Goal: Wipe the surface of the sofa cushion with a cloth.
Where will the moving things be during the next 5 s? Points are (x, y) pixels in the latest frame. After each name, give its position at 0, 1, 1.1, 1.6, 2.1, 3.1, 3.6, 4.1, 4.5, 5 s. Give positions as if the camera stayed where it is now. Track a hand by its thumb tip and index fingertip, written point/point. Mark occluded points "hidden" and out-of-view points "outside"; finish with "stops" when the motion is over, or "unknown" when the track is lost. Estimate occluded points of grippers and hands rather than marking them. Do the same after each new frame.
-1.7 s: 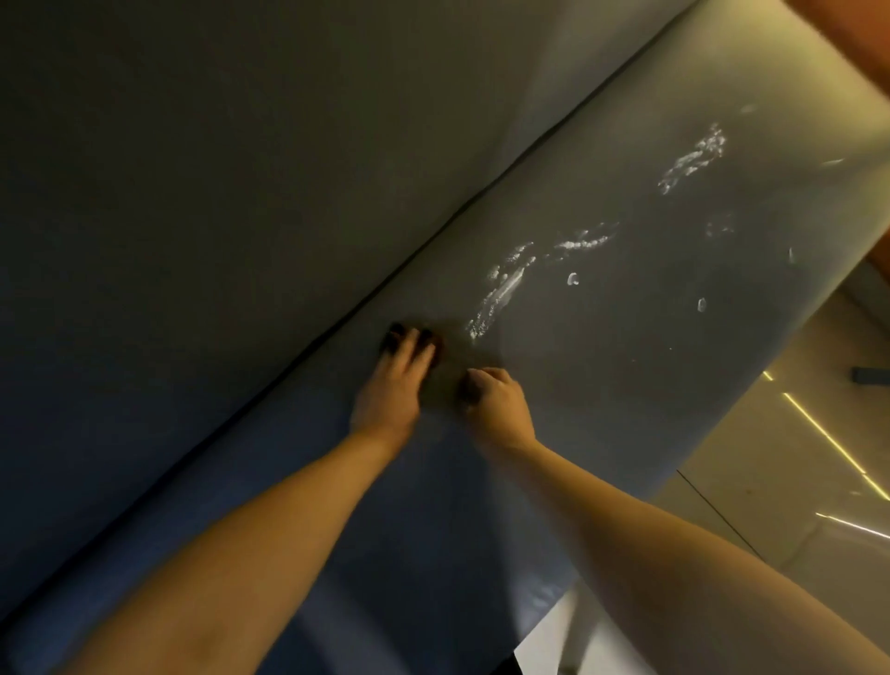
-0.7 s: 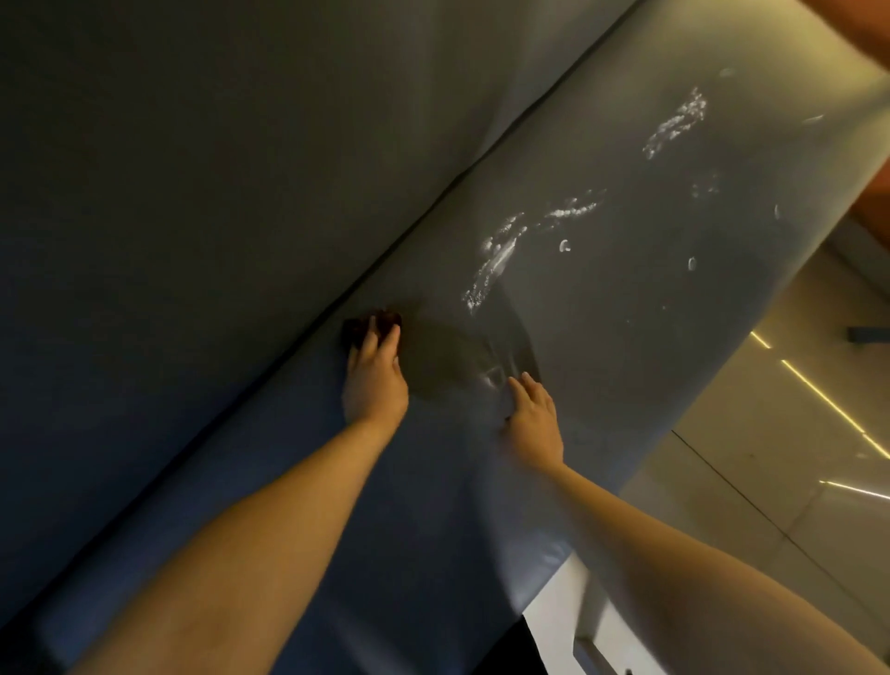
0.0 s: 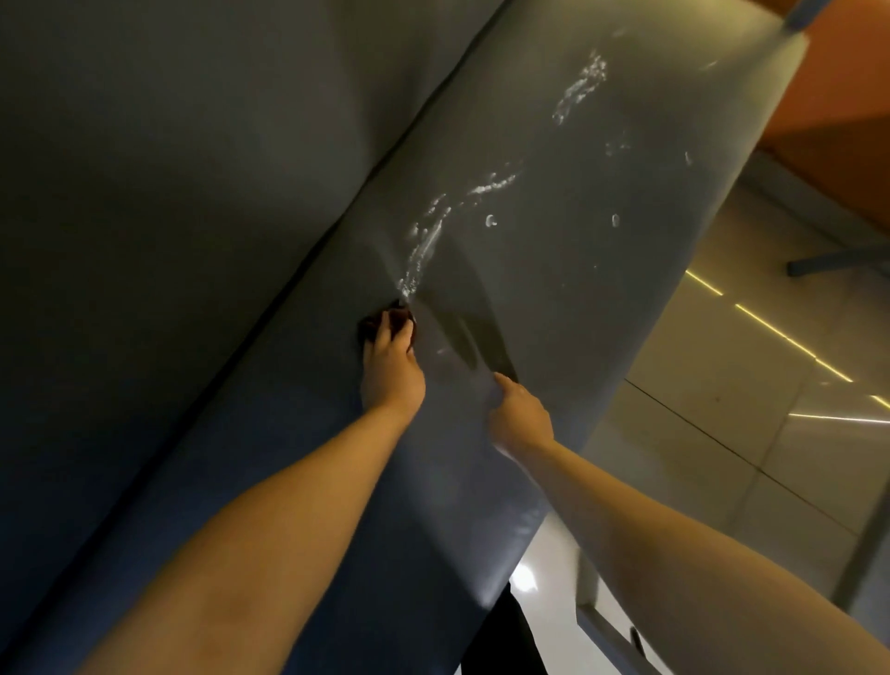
dark cloth: (387, 328) (500, 349) (544, 360) (546, 337) (619, 429) (461, 276) (444, 249) (366, 294) (347, 288) (381, 235)
left hand: (401, 349)/(406, 322) (509, 379)/(517, 344) (546, 393)/(560, 355) (549, 366)/(558, 338) (620, 432)/(628, 409) (379, 320)/(334, 272) (372, 328)/(333, 266) (363, 326)/(332, 270) (344, 323)/(317, 274) (340, 349)/(288, 299)
right hand: (503, 403)/(497, 373) (585, 415)/(588, 380) (598, 424)/(606, 384) (618, 411)/(606, 394) (629, 419)/(647, 404) (452, 291)/(465, 266) (450, 267)/(447, 241) (374, 319)/(364, 288) (354, 311)/(342, 284) (387, 266)/(382, 228)

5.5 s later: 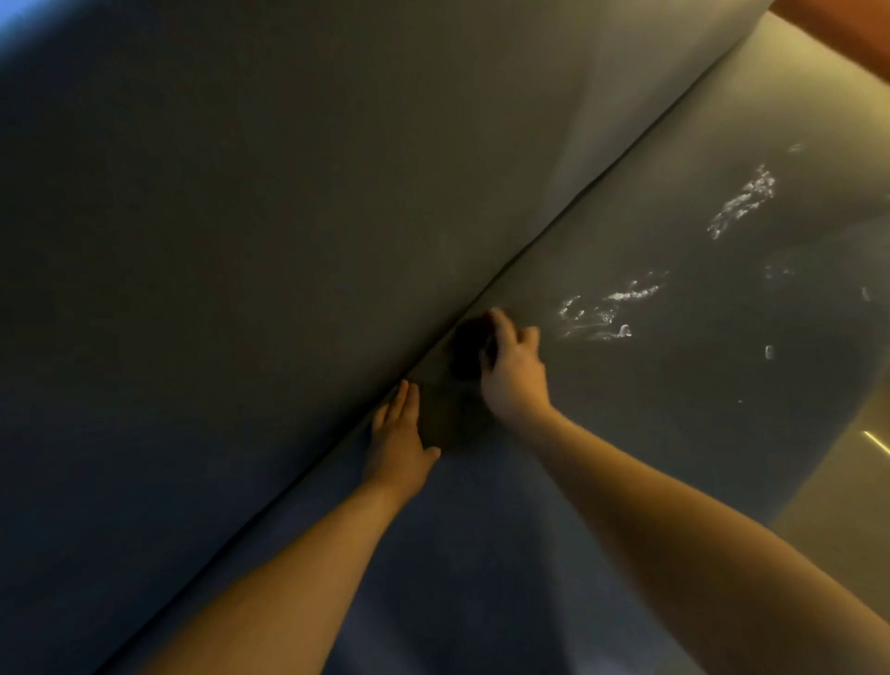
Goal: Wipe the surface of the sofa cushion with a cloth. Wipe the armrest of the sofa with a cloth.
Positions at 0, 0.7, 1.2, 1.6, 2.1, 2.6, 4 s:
dark cloth: (476, 347) (506, 314) (453, 395) (499, 404) (366, 541) outside hidden
left hand: (436, 444)/(407, 380) (439, 446)/(404, 381) (448, 437)/(414, 376) (464, 448)/(438, 383) (355, 533)/(350, 493) outside unknown
right hand: (486, 353)/(495, 310) (501, 329)/(516, 307) (470, 387)/(472, 353) (513, 431)/(504, 394) (366, 523)/(353, 520) outside outside

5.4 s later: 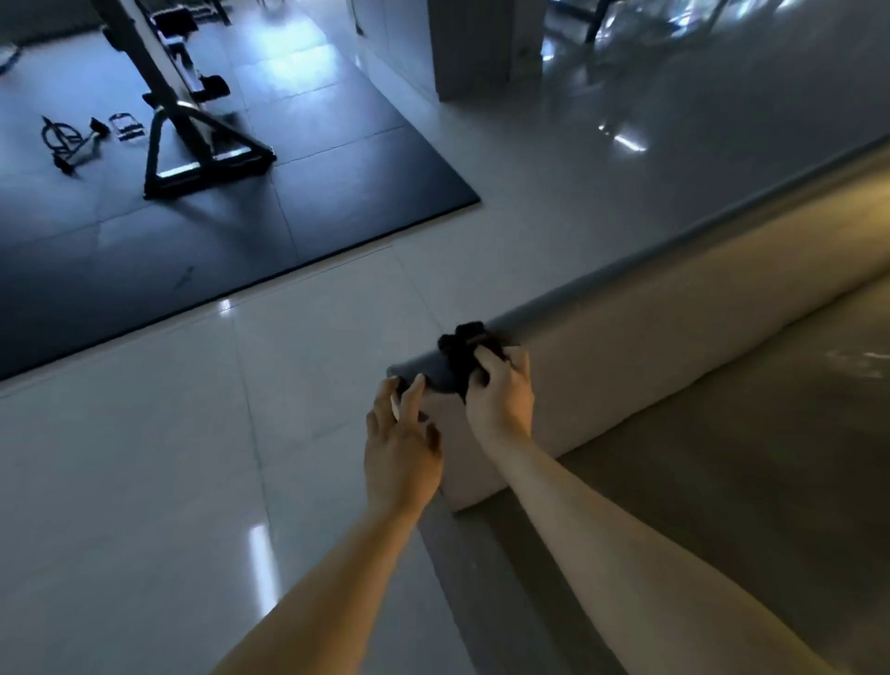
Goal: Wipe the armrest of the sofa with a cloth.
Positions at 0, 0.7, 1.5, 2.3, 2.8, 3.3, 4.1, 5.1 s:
dark cloth: (470, 353) (421, 399) (428, 389) (429, 481) (457, 418) (451, 443) (449, 491) (453, 476)
left hand: (426, 425)/(416, 380) (407, 430)/(416, 388) (409, 434)/(415, 384) (408, 435)/(412, 383) (423, 437)/(399, 389) (429, 454)/(409, 421) (435, 486)/(424, 453) (453, 496)/(433, 467)
right hand: (477, 369)/(473, 346) (417, 411)/(421, 385) (431, 406)/(430, 397) (420, 480)/(419, 476) (443, 419)/(441, 411) (452, 433)/(460, 418) (464, 501)/(471, 491) (458, 471)/(466, 459)

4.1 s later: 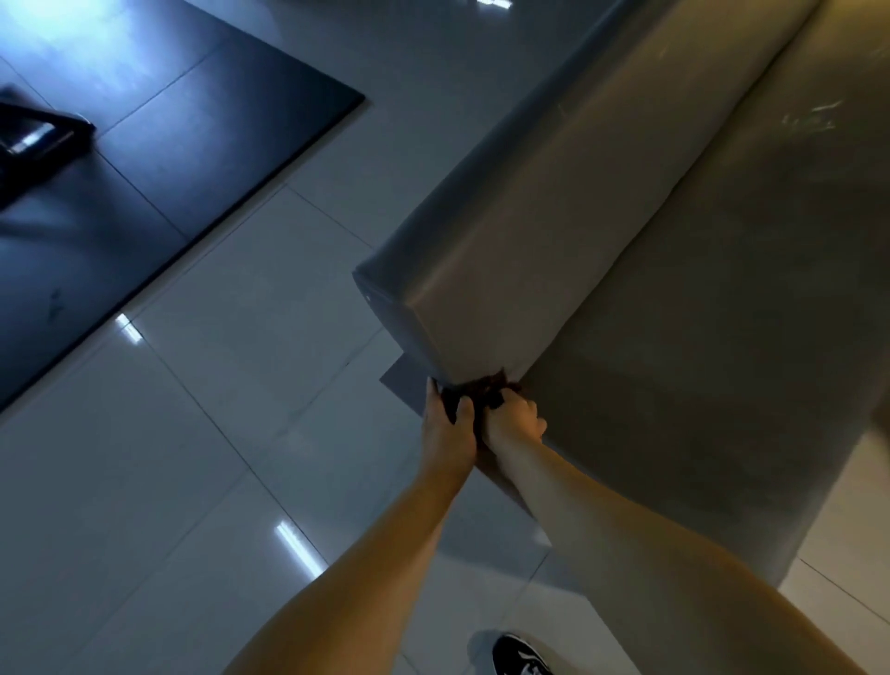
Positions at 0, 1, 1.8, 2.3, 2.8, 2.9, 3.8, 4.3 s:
dark cloth: (477, 398) (480, 378) (507, 406) (476, 374) (396, 351) (385, 346) (394, 352) (381, 325)
left hand: (463, 398)/(433, 370) (485, 401)/(448, 381) (484, 410)/(441, 391) (476, 402)/(456, 375) (399, 374)/(380, 340) (379, 356)/(369, 338) (389, 350)/(397, 348) (388, 327)/(398, 320)
right hand: (498, 401)/(499, 389) (482, 371)/(488, 353) (505, 410)/(498, 410) (476, 375)/(480, 365) (399, 346)/(390, 335) (398, 327)/(383, 325) (427, 295)/(405, 248) (428, 303)/(404, 251)

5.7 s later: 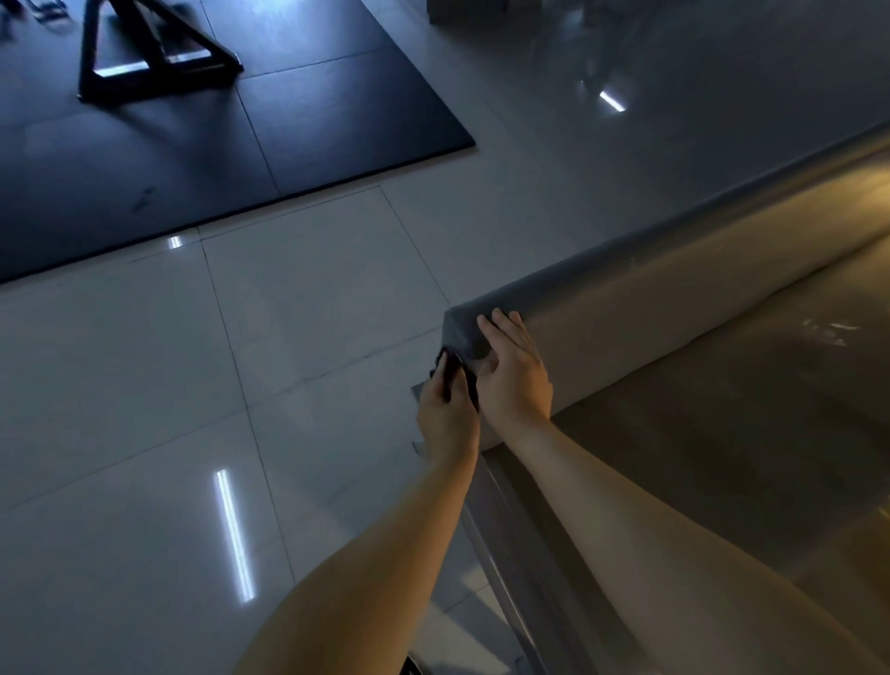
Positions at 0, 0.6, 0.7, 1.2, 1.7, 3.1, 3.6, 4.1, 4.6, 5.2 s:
dark cloth: (453, 377) (466, 408) (482, 421) (548, 415) (534, 342) (523, 343) (508, 412) (521, 400) (517, 421) (507, 439)
left hand: (454, 368)/(451, 350) (458, 384)/(472, 385) (478, 395)/(485, 387) (529, 371)/(525, 378) (504, 344)/(497, 305) (488, 365)/(460, 300) (502, 387)/(446, 350) (494, 399)/(456, 395) (509, 410)/(450, 396) (509, 411)/(446, 399)
right hand: (496, 353)/(483, 314) (494, 364)/(484, 319) (499, 373)/(492, 330) (570, 391)/(570, 386) (528, 346)/(545, 336) (518, 328)/(532, 318) (516, 402)/(523, 390) (519, 402)/(531, 382) (518, 418)/(524, 407) (509, 436)/(515, 428)

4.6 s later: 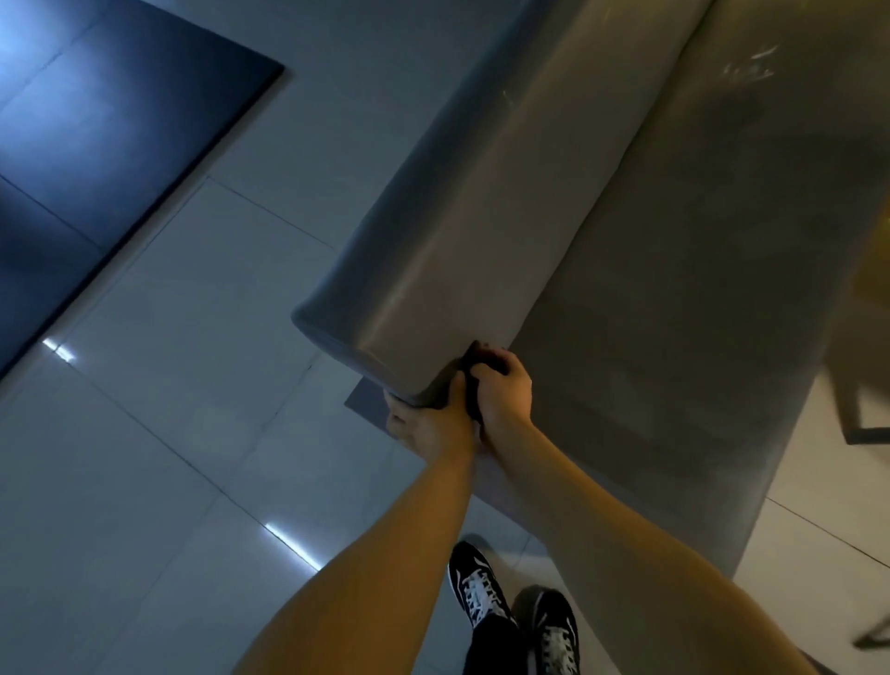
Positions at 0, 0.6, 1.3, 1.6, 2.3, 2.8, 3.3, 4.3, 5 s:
dark cloth: (478, 373) (482, 392) (446, 309) (393, 188) (442, 211) (464, 262) (419, 197) (465, 311) (483, 316)
left hand: (462, 369)/(391, 387) (463, 368)/(387, 395) (416, 323)/(305, 308) (386, 258)/(344, 216) (409, 259)/(365, 224) (409, 255)/(365, 214) (409, 280)/(370, 220) (421, 286)/(380, 213) (423, 281)/(384, 214)
right hand: (479, 369)/(478, 354) (481, 388)/(484, 374) (444, 283)/(445, 258) (384, 216)/(363, 186) (438, 190)/(428, 157) (482, 235)/(481, 213) (402, 192)/(398, 162) (483, 292)/(478, 266) (502, 312)/(491, 282)

